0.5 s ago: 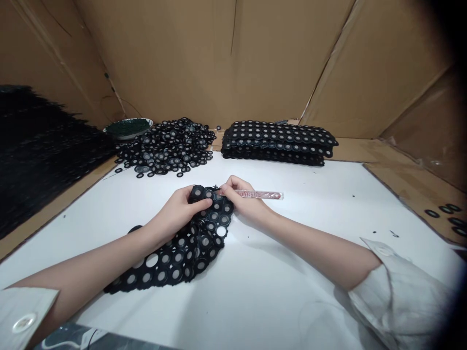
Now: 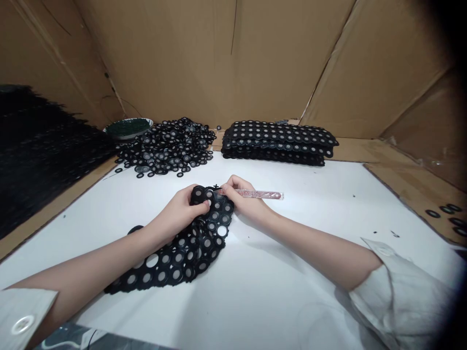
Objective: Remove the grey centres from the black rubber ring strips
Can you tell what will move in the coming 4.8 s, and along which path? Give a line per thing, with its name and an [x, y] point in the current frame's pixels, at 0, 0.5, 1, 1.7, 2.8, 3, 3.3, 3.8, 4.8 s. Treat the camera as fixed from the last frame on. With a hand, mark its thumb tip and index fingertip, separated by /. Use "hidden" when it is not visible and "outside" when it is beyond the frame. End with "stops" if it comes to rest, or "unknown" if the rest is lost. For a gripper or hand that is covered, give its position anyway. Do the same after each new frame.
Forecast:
pink patterned craft knife: [252, 194] [253, 193] [255, 191] [258, 191] [257, 196] [256, 195] [257, 195] [257, 203] [258, 185]
left hand: [212, 202]/[211, 200] [212, 199]/[212, 199] [213, 194]/[212, 198] [204, 189]/[201, 195] [211, 192]/[213, 196] [210, 188]/[213, 197] [211, 192]/[212, 193] [213, 195]/[213, 191] [208, 190]/[213, 189]
right hand: [224, 185]/[227, 194] [224, 184]/[228, 192] [226, 182]/[231, 192] [227, 179]/[237, 190] [226, 184]/[232, 194] [225, 184]/[231, 194] [226, 183]/[232, 193] [226, 187]/[229, 195] [230, 175]/[237, 186]

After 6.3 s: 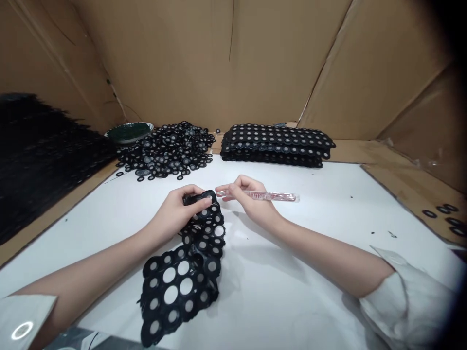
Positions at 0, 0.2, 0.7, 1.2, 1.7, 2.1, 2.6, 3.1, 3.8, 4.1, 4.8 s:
black rubber ring strip with grey centres: [193, 265] [194, 268] [197, 270] [195, 264] [187, 249] [192, 251] [191, 264] [194, 257] stops
pink patterned craft knife: [263, 195] [262, 200] [250, 216] [263, 200] [242, 186] [246, 193] stops
left hand: [213, 198]/[207, 202] [213, 201]/[207, 206] [217, 207]/[218, 209] [212, 201]/[207, 198] [198, 188]/[200, 183] [201, 196]/[206, 192] [211, 211]/[211, 208] [171, 172]/[177, 185] [202, 191]/[203, 204] [199, 191]/[200, 197] [196, 190]/[200, 201]
right hand: [229, 184]/[234, 195] [228, 191]/[233, 199] [222, 201]/[226, 209] [241, 182]/[239, 188] [234, 185]/[227, 181] [209, 199]/[210, 201] [210, 209]/[210, 216] [216, 202]/[220, 213] [215, 213]/[220, 216] [218, 213]/[217, 213] [213, 215]/[215, 214]

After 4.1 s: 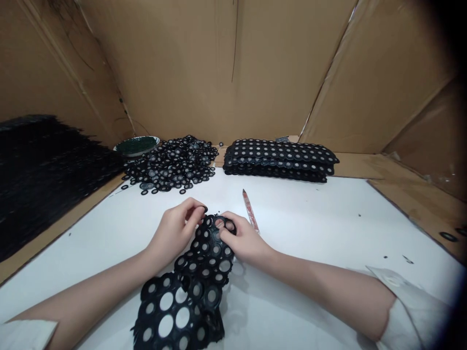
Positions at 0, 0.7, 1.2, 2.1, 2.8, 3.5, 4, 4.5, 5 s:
black rubber ring strip with grey centres: [194, 282] [194, 282] [199, 286] [203, 286] [201, 288] [198, 288] [193, 287] [190, 290] [188, 284]
left hand: [202, 208]/[203, 214] [199, 206]/[203, 217] [203, 220]/[209, 210] [205, 214]/[211, 213] [214, 223]/[218, 222] [206, 219]/[213, 214] [210, 219]/[215, 222] [214, 238]/[218, 237] [214, 229]/[209, 226]
right hand: [221, 231]/[220, 231] [216, 233]/[218, 232] [223, 230]/[216, 220] [213, 229]/[220, 236] [221, 220]/[222, 231] [220, 220]/[223, 227] [218, 226]/[223, 219] [220, 224]/[216, 212] [219, 221]/[221, 216]

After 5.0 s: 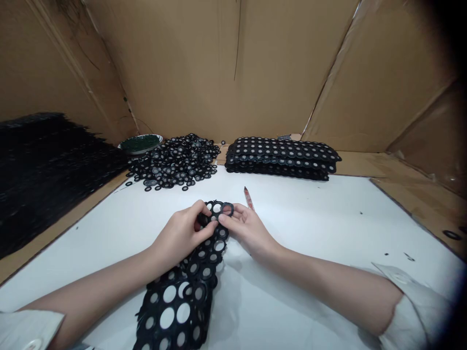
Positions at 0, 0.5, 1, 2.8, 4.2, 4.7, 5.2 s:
black rubber ring strip with grey centres: [190, 275] [188, 277] [186, 273] hidden [181, 232] [196, 239] [187, 236]
left hand: [216, 223]/[210, 221] [218, 223]/[216, 227] [198, 196]/[200, 198] [196, 205]/[203, 202] [156, 225]/[153, 224] [179, 212]/[182, 212] [225, 226]/[212, 235]

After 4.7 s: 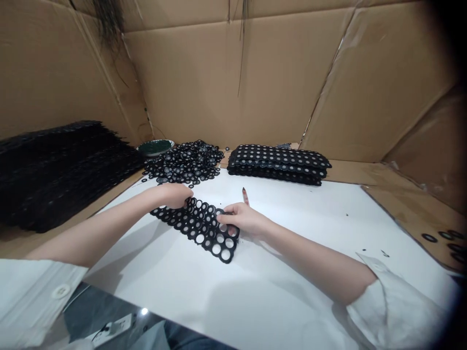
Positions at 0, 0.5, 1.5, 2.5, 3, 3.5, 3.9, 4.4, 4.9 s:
black rubber ring strip with grey centres: [198, 225] [192, 220] [200, 218] [200, 217] [199, 214] [197, 212] [200, 216] [197, 214] [201, 216]
left hand: [186, 203]/[189, 204] [223, 215]/[212, 223] [199, 191]/[201, 194] [209, 197]/[204, 211] [208, 211]/[218, 206] [218, 212]/[219, 219] [200, 199]/[209, 195] [220, 216]/[217, 213] [219, 209]/[214, 213]
right hand: [215, 219]/[221, 224] [216, 214]/[217, 218] [215, 216]/[221, 221] [219, 211]/[222, 215] [219, 207]/[223, 212] [217, 213]/[223, 214] [219, 216]/[223, 217] [220, 213]/[226, 210] [222, 214]/[225, 210]

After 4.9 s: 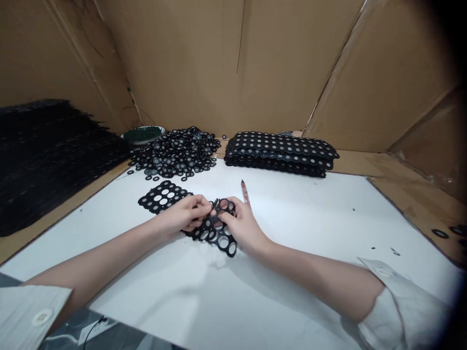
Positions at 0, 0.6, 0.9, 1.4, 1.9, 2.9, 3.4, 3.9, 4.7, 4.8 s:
left hand: [214, 206]/[208, 210] [205, 199]/[212, 201] [200, 187]/[202, 195] [210, 208]/[209, 210] [191, 188]/[195, 191] [202, 212]/[209, 213] [224, 237]/[217, 232] [210, 201]/[200, 211] [197, 183]/[201, 198] [196, 183]/[200, 199]
right hand: [218, 212]/[221, 207] [220, 218]/[213, 212] [221, 217]/[215, 211] [223, 211]/[218, 208] [226, 218]/[221, 210] [224, 215]/[220, 208] [224, 214]/[220, 209] [218, 216]/[217, 211] [216, 218]/[215, 210] [213, 218]/[214, 211]

